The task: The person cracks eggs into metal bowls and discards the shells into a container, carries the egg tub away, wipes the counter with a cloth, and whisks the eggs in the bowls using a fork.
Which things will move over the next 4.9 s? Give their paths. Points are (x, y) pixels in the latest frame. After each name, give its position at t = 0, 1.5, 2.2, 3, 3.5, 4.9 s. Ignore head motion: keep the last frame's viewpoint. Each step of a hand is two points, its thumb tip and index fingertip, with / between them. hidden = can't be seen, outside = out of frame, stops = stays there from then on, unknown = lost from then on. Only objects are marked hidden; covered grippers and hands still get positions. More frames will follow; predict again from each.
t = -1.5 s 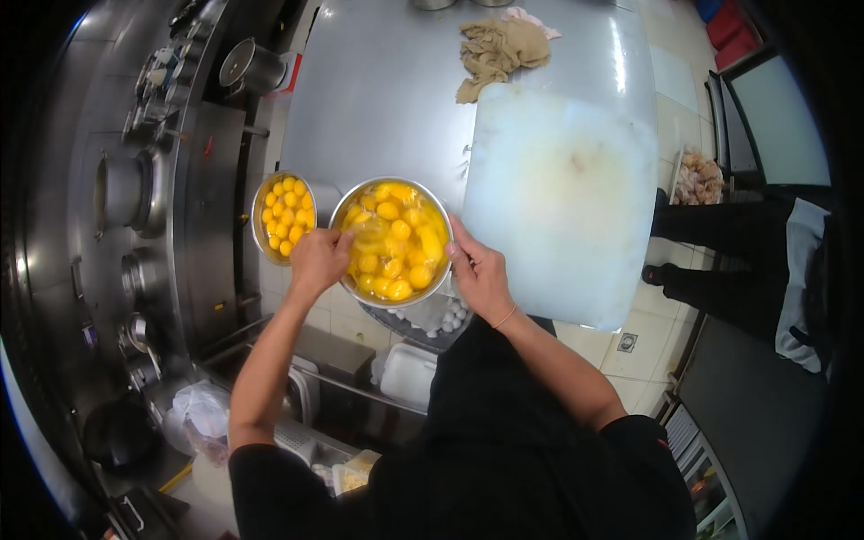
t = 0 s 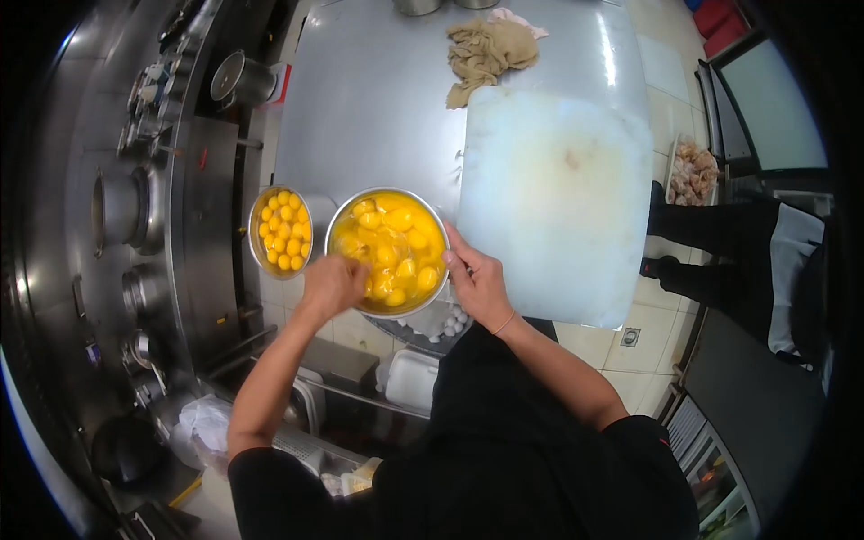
metal fork: (367, 273) (370, 276) (361, 252) (373, 274) (357, 240) (379, 278)
left hand: (370, 274)/(355, 282) (367, 269)/(353, 280) (369, 263)/(355, 273) (363, 256)/(350, 268) (363, 251)/(349, 264) (365, 266)/(353, 276)

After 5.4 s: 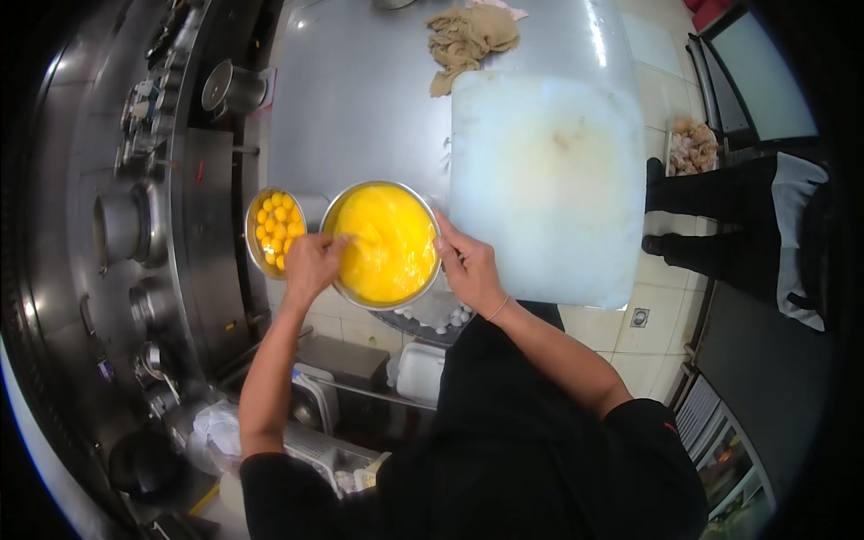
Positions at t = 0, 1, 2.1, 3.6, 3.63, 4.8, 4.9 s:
metal fork: (346, 239) (370, 264) (354, 252) (370, 278) (366, 278) (262, 272) (264, 266)
left hand: (364, 260)/(347, 274) (356, 252)/(345, 266) (355, 247)/(344, 262) (360, 279)/(344, 291) (356, 287)/(341, 299) (260, 306)/(270, 315) (259, 292)/(265, 297)
right hand: (438, 241)/(438, 213) (440, 241)/(438, 214) (440, 242)/(438, 216) (439, 241)/(438, 214) (439, 241)/(438, 214) (381, 200)/(377, 175) (328, 193)/(327, 180)

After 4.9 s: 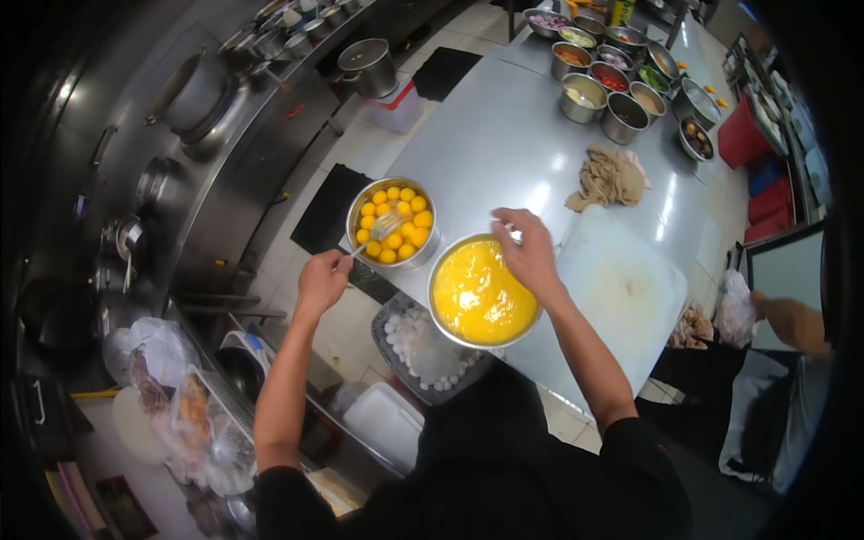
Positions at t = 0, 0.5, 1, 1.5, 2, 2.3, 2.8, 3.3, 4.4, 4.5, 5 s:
left hand: (350, 258)/(347, 266) (371, 233)/(360, 244) (371, 228)/(360, 238) (372, 235)/(362, 241) (369, 230)/(357, 238) (374, 238)/(362, 243) (368, 226)/(359, 234) (369, 225)/(358, 231) (374, 236)/(362, 241) (372, 236)/(359, 243) (372, 227)/(359, 235)
right hand: (497, 228)/(497, 217) (430, 206)/(437, 212) (431, 202)/(436, 212) (433, 205)/(436, 215) stops

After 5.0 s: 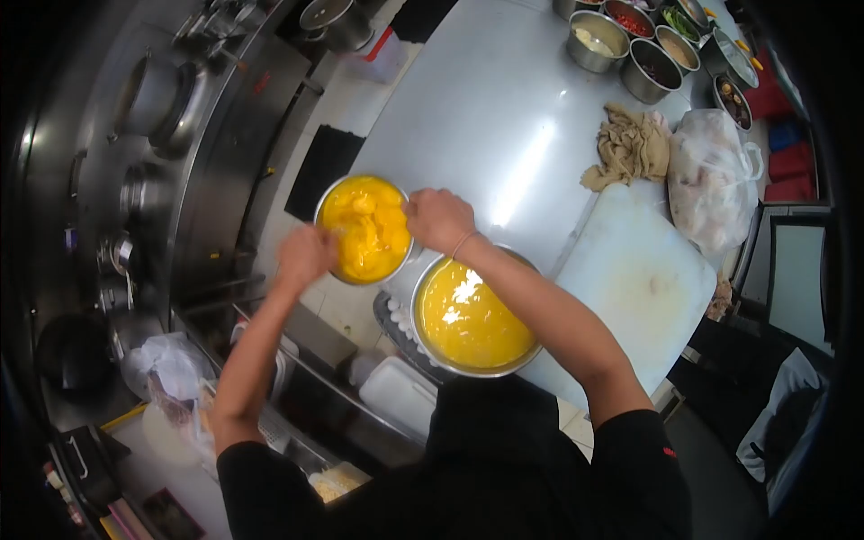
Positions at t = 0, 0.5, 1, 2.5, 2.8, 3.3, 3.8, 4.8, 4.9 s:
metal fork: (339, 235) (350, 254) (340, 239) (342, 232) (340, 237) (355, 256) (344, 243) stops

